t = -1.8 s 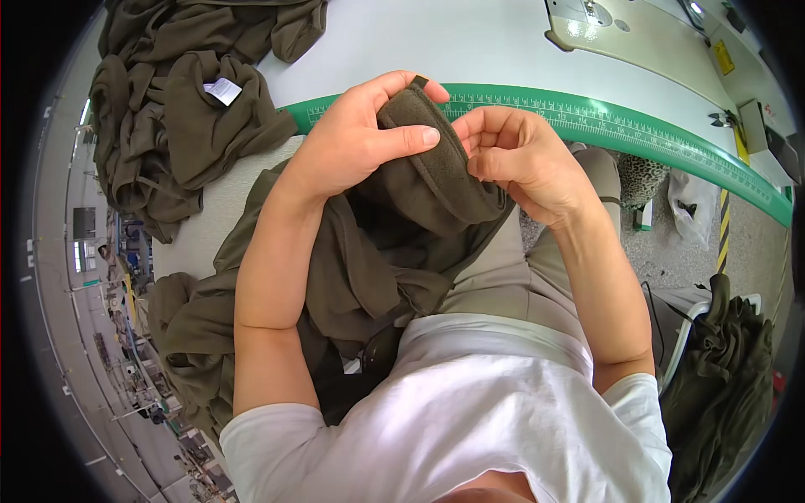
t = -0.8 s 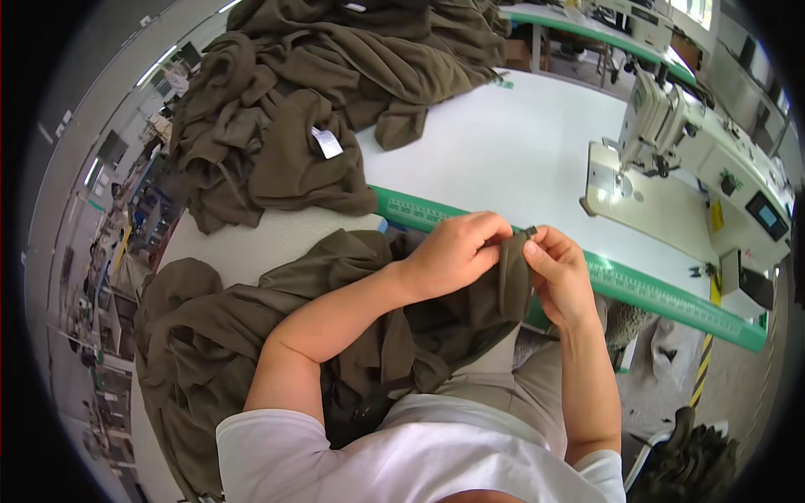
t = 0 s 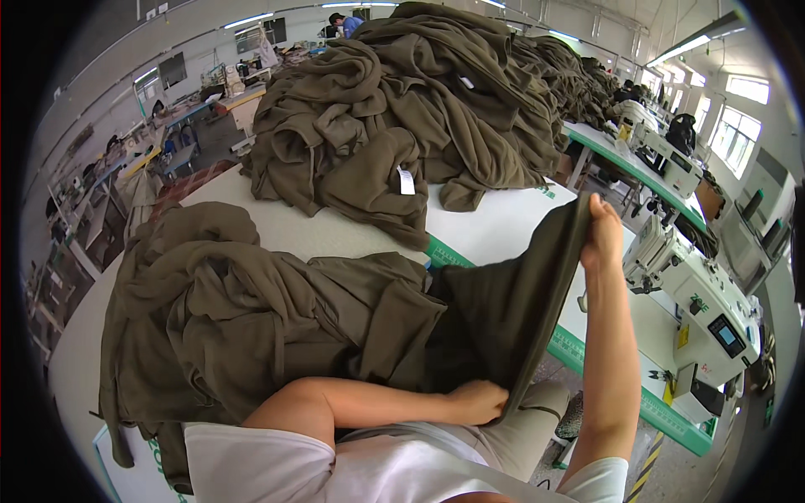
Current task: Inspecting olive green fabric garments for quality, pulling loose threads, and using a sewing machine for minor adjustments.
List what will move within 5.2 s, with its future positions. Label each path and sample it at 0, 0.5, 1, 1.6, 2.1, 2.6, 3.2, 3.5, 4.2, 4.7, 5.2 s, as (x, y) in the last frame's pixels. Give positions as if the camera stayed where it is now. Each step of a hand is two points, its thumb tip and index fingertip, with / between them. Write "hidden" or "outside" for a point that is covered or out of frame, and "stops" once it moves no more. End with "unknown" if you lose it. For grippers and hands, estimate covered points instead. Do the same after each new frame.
olive green fleece jacket: (365, 321) (424, 355) (428, 314) (435, 247) (481, 225) (455, 184) (461, 318) (450, 319) (457, 320) (501, 281) (497, 291)
narrow olive fabric tape: (541, 407) (541, 407) (541, 407) (541, 407) (541, 407) (541, 407) (541, 407) (541, 407) (533, 395) (554, 419) (560, 388)
left hand: (497, 412)/(498, 409) (555, 238)/(541, 209) (563, 150)/(556, 148) (367, 19)/(374, 28) (351, 48)/(362, 52) outside (570, 283)/(577, 265) (564, 289)/(570, 265) (577, 339)/(588, 317) (541, 357)/(526, 360) (547, 389)/(537, 393)
right hand: (594, 192)/(585, 199) (566, 211)/(566, 220) (518, 289)/(512, 274) (601, 251)/(598, 236) (662, 164)/(662, 144) (557, 225)/(546, 202) (522, 379)/(515, 380) (506, 390)/(505, 401) (535, 403)/(539, 404) (572, 436)/(571, 436) (562, 403)/(560, 403)

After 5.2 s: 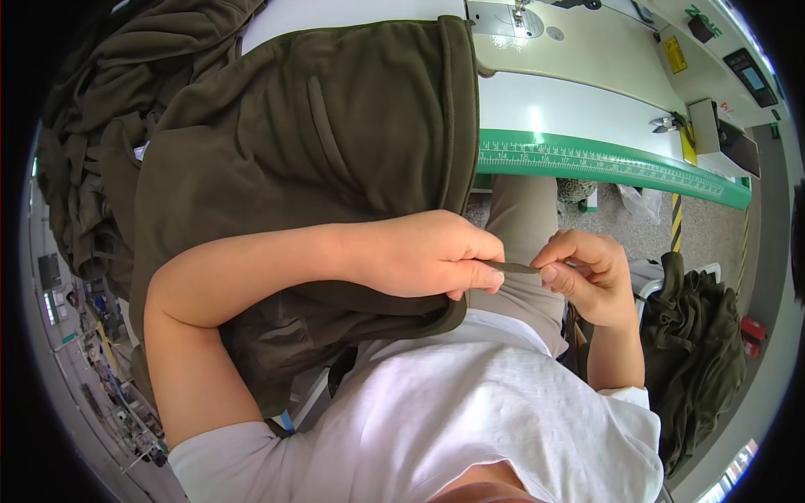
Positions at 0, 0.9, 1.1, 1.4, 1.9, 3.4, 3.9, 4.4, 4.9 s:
olive green fleece jacket: (308, 189) (325, 201) (348, 202) (349, 196) (348, 184) (346, 174) (347, 174) (347, 178) (383, 198)
narrow olive fabric tape: (516, 268) (481, 186) (503, 209) (427, 158) (472, 91) (496, 134) (494, 139) (493, 140) (537, 137)
left hand: (495, 284)/(486, 282) (465, 37)/(441, 29) (487, 63)/(479, 57) (482, 61)/(483, 54) (483, 63)/(487, 53) (489, 58)/(482, 55) (486, 47)/(474, 57) (481, 43)/(473, 55) (510, 39)/(504, 34)
right hand: (536, 274)/(534, 269) (498, 218)/(498, 211) (514, 208)/(510, 199) (448, 158)/(446, 143) (476, 101)/(479, 95) (490, 57)/(494, 66) (489, 88)/(500, 106) (503, 81)/(498, 63) (540, 74)/(524, 58)

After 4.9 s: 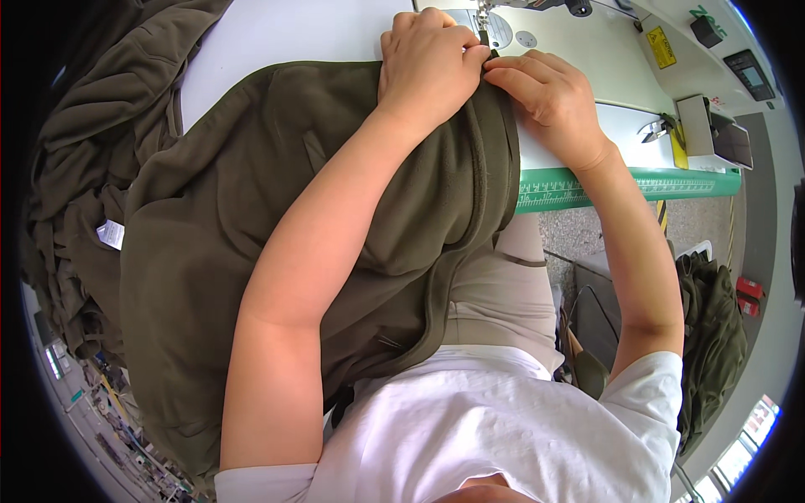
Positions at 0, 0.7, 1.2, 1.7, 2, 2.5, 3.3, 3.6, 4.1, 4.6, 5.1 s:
olive green fleece jacket: (352, 258) (336, 256) (343, 245) (343, 236) (345, 231) (346, 228) (345, 232) (344, 239) stops
narrow olive fabric tape: (513, 163) (499, 173) (510, 170) (511, 168) (514, 168) (517, 162) (515, 166) (515, 169) (515, 170) (517, 172) (520, 175)
left hand: (473, 51)/(465, 45) (462, 78)/(479, 60) (466, 57)/(485, 43) (469, 50)/(467, 44) (468, 45)/(468, 39) (468, 44)/(467, 39) (471, 54)/(474, 48) (474, 54)/(473, 49) (475, 53)/(473, 47) (472, 50)/(471, 44) (467, 48)/(470, 41)
right hand: (511, 92)/(492, 76) (509, 94)/(491, 76) (516, 75)/(497, 58) (514, 71)/(495, 51) (511, 67)/(492, 46) (508, 66)/(492, 45) (510, 65)/(495, 48) (508, 68)/(493, 51) (508, 67)/(494, 50) (506, 67)/(492, 48) (508, 57)/(494, 42)

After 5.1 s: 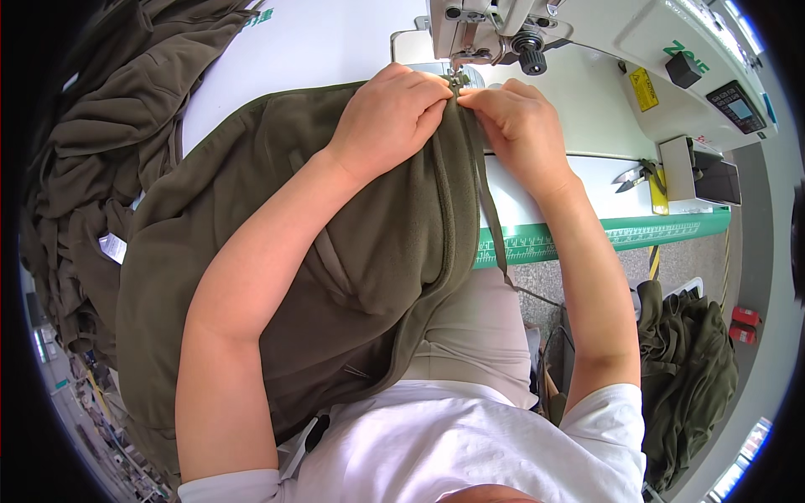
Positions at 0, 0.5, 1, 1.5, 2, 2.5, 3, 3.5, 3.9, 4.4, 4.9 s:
olive green fleece jacket: (317, 283) (318, 279) (316, 274) (309, 278) (305, 304) (293, 319) (324, 366) (309, 309) (325, 318) (324, 335) (327, 334)
narrow olive fabric tape: (494, 224) (500, 218) (501, 217) (473, 146) (505, 219) (505, 219) (505, 219) (505, 219) (505, 219) (506, 288) (449, 311)
right hand: (481, 110)/(467, 95) (477, 115)/(463, 102) (473, 114)/(462, 103) (484, 191)/(480, 180) (428, 353)/(414, 344) (457, 348)/(451, 355) (482, 359)/(477, 357) (454, 321)/(466, 327) (456, 316)/(468, 315) (494, 348)/(497, 338) (482, 242)/(478, 218)

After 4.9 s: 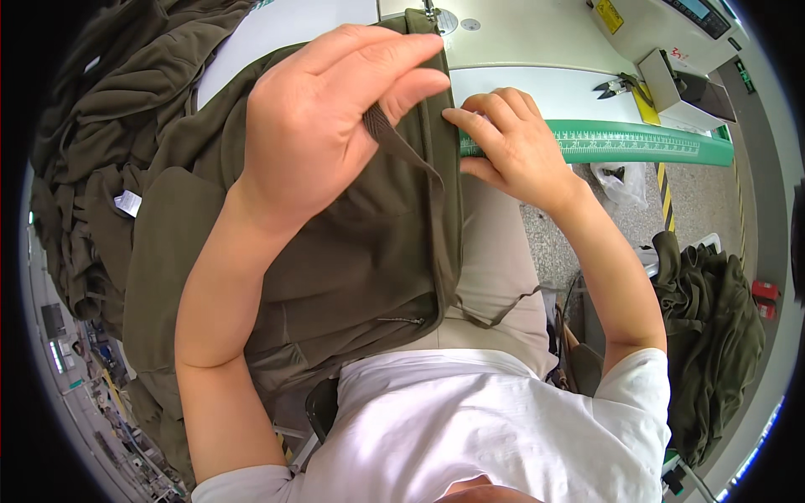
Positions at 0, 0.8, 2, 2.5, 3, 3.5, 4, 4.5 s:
olive green fleece jacket: (321, 245) (319, 239) (315, 186) (321, 179) (319, 177) (321, 178) (325, 198) (307, 142)
narrow olive fabric tape: (430, 176) (460, 172) (463, 176) (462, 171) (456, 157) (442, 171) (437, 156) (469, 234)
left hand: (431, 94)/(429, 50) (414, 149)/(447, 122) (432, 76)/(431, 38) (429, 66)/(431, 41) (424, 56)/(428, 34) (420, 88)/(443, 83) (393, 110)/(404, 102) (447, 172)/(471, 152)
right hand: (470, 148)/(459, 117) (474, 144)/(473, 134) (476, 141)/(478, 135) (477, 128)/(469, 115) (475, 121)/(463, 103) (471, 153)/(454, 129) (474, 155)/(458, 133) (469, 143)/(469, 134)

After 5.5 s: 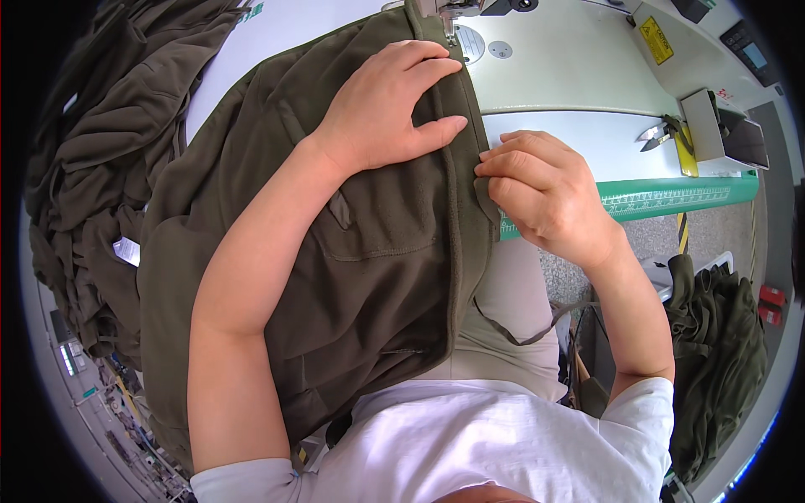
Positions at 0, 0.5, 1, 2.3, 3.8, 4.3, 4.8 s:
olive green fleece jacket: (327, 245) (325, 232) (322, 226) (321, 249) (320, 237) (326, 257) (341, 270)
left hand: (454, 120)/(454, 69) (452, 102)/(455, 74) (441, 83)/(451, 59) (461, 144)/(452, 83) (350, 126)/(334, 72) (359, 89)/(350, 29) (331, 122)/(295, 73)
right hand: (503, 198)/(502, 188) (505, 171)/(499, 162) (500, 176)/(490, 162) (497, 200)/(501, 194) (459, 290)/(467, 266) (454, 351)/(431, 327) (471, 325)/(468, 307)

